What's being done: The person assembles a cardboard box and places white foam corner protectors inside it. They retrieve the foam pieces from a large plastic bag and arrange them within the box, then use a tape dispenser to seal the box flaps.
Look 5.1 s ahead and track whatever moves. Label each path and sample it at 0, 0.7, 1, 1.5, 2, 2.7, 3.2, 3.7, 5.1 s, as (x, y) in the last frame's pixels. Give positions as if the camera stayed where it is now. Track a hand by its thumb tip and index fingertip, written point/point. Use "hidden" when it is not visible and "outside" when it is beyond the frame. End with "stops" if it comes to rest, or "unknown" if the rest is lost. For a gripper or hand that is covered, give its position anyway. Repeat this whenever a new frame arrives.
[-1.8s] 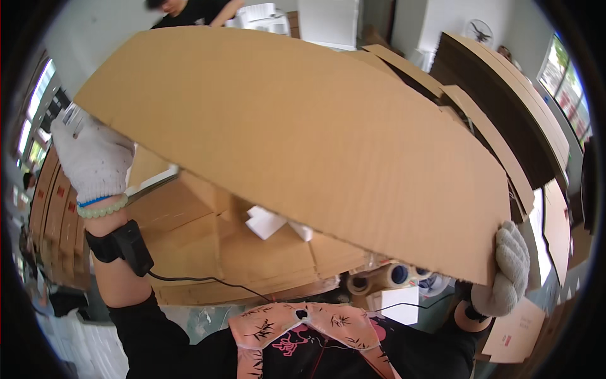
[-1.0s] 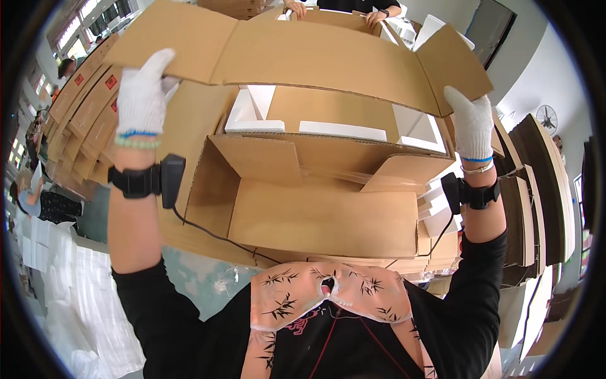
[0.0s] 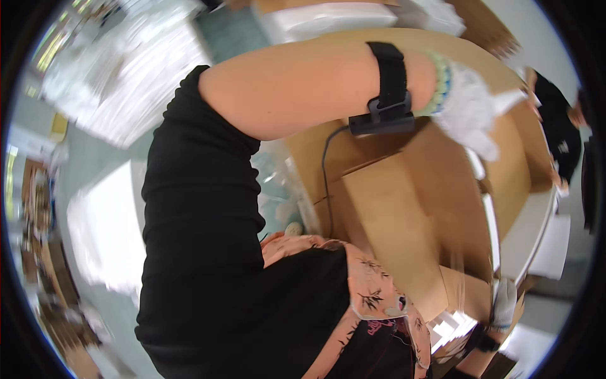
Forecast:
long creased cardboard insert: (492, 194) hidden hidden hidden hidden (489, 225) (489, 225) (489, 225) hidden
large white foam sheet: (109, 223) (118, 214) (121, 216) (97, 193) (520, 203) (517, 173) (497, 180) (498, 196) hidden
left hand: (477, 159)/(468, 134) (145, 238)/(131, 245) (153, 239)/(131, 241) (110, 216)/(116, 212) (455, 294)/(457, 269) (474, 193)/(460, 171) (477, 193)/(481, 180) (304, 153)/(307, 141) unknown
right hand: (495, 288)/(500, 282) (515, 264)/(508, 263) (518, 261)/(509, 260) (520, 261)/(520, 251) (495, 271)/(533, 254) (508, 257)/(515, 244) (480, 249)/(469, 218) (470, 277)/(465, 271) (373, 329)/(377, 324)

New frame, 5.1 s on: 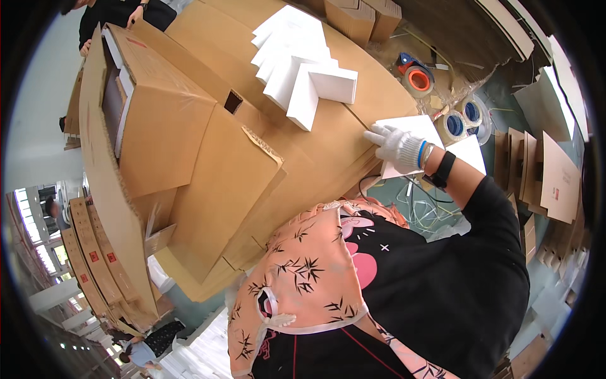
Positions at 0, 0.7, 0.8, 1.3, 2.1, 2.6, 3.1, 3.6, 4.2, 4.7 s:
white foam corner protector: (409, 140) (362, 141) (374, 134) (329, 101) (265, 126) stops
large printed cardboard box: hidden (172, 187) (172, 187) (190, 157) (129, 204) (128, 228) (134, 226) (162, 217) (187, 196) (178, 197)
right hand: (395, 159)/(386, 154) (397, 155)/(397, 115) (406, 152)/(406, 113) (318, 127)/(328, 90) (355, 86)/(347, 57) (260, 144)/(247, 135) (262, 146)/(247, 138) (258, 147)/(245, 138) (260, 126)/(246, 117) (328, 61)/(299, 35)

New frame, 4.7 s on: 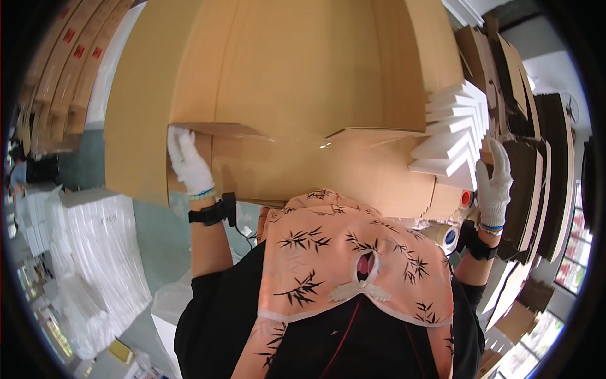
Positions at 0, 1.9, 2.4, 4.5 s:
large printed cardboard box: (298, 81) (290, 62) (308, 29) (356, 44)
small folded cardboard piece: hidden (516, 127) (255, 86) hidden
left hand: (182, 135)/(174, 127) (152, 119)/(167, 114) (215, 90)/(226, 95) (198, 100)/(207, 100)
right hand: (481, 163)/(492, 140) (530, 172)/(538, 152) (249, 80)/(251, 76) (423, 124)/(425, 123)

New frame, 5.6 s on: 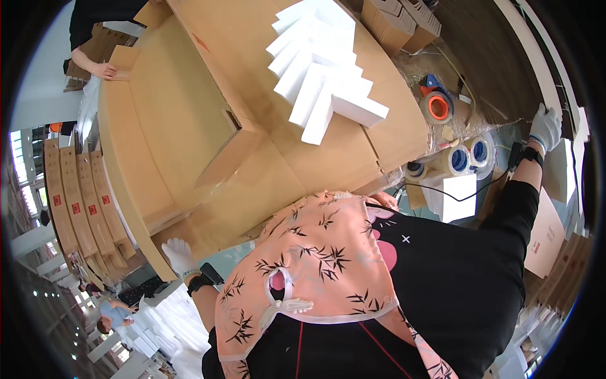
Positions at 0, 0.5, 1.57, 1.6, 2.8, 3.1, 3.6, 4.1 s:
white foam corner protector: (339, 109) (339, 109) (339, 109) (339, 109) (339, 109) (379, 114) (106, 181) (169, 202)
white foam corner protector: (327, 83) (327, 83) (327, 83) (327, 83) (327, 83) (368, 79) (81, 146) (146, 196)
large printed cardboard box: (180, 133) (177, 129) (102, 177) (102, 177) (202, 128) (189, 134) (154, 187) (123, 198)
short cardboard strip: (535, 62) (536, 40) (163, 179) (175, 144) (235, 176) (222, 181) (203, 200) (174, 223)
left hand: (166, 241)/(176, 239) (156, 246)/(162, 235) (144, 195)/(159, 180) (151, 195)/(168, 176) (197, 224)/(191, 215) (203, 238)/(184, 207) (207, 233)/(186, 206) (186, 233)/(171, 214)
right hand: (544, 103)/(553, 107) (554, 80)/(553, 76) (233, 115)/(188, 119) (243, 100)/(200, 101) (403, 78)/(441, 55) (431, 93)/(454, 75) (198, 84)/(162, 54) (185, 195)/(174, 176)

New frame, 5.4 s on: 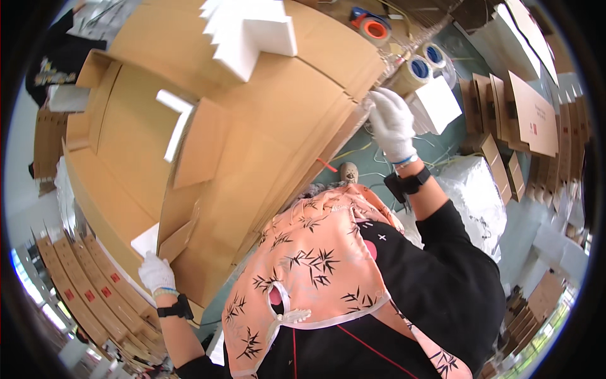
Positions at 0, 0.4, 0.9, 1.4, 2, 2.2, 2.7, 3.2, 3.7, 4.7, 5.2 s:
white foam corner protector: (146, 241) (125, 265) (130, 266) (135, 253) (134, 237) (132, 222) (146, 189) (145, 186) (136, 208) (126, 289) (126, 289)
large printed cardboard box: (137, 142) (105, 179) (115, 187) (125, 171) (145, 168) (145, 156) (147, 149) (153, 140) (141, 141) (112, 185) (112, 185)
blue and orange tape dispenser: (373, 27) (373, 27) (384, 25) (208, 111) (196, 148) (180, 154) (198, 180) (218, 208) (241, 235) (365, 21) (351, 39)
small flat white foam panel: (437, 102) (437, 102) (437, 102) (437, 102) (437, 102) (437, 102) (437, 102) (437, 102) (437, 102) (426, 124) (423, 130)
left hand: (164, 260)/(151, 259) (140, 280)/(129, 278) (143, 284)/(134, 286) (146, 272)/(137, 274) (147, 253)/(136, 256) (144, 238)/(133, 239) (156, 212)/(143, 211) (154, 214)/(143, 211) (132, 230)/(123, 222) (159, 286)/(139, 275) (183, 272)/(178, 264)
right hand: (372, 109)/(374, 96) (386, 44)/(391, 44) (402, 40)/(393, 37) (232, 91)/(224, 82) (228, 115)/(216, 103) (214, 121)/(209, 101) (194, 278)/(186, 264) (149, 246)/(150, 236) (281, 224)/(271, 213) (375, 23)/(384, 21) (438, 133)/(440, 146)

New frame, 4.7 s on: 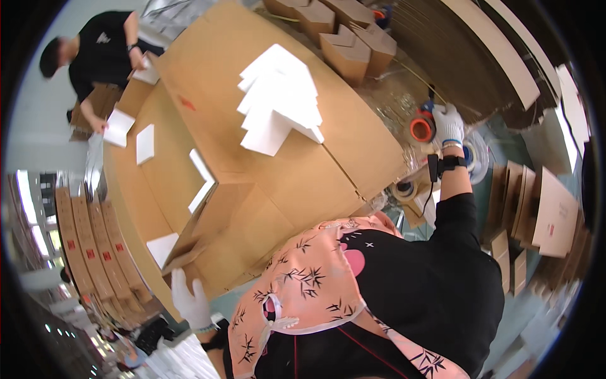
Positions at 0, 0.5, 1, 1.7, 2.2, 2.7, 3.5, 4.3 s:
blue and orange tape dispenser: (423, 125) (403, 142) stops
small flat white foam panel: (435, 214) (443, 210) (449, 206) (136, 178) (158, 264) (152, 265) stops
long cardboard sheet: hidden hidden hidden hidden hidden outside (506, 1) hidden
left hand: (195, 283)/(180, 272) (213, 275)/(210, 266) (213, 276)/(210, 267) (217, 280)/(217, 276) (217, 280)/(216, 276) (243, 277)/(227, 269) (232, 282)/(221, 277) (235, 278)/(230, 274)
right hand: (436, 109)/(446, 106) (452, 220)/(450, 228) (458, 227)/(458, 222) (174, 192)/(166, 175) (176, 248)/(167, 240) (264, 129)/(246, 99) (554, 91)/(564, 96) unknown

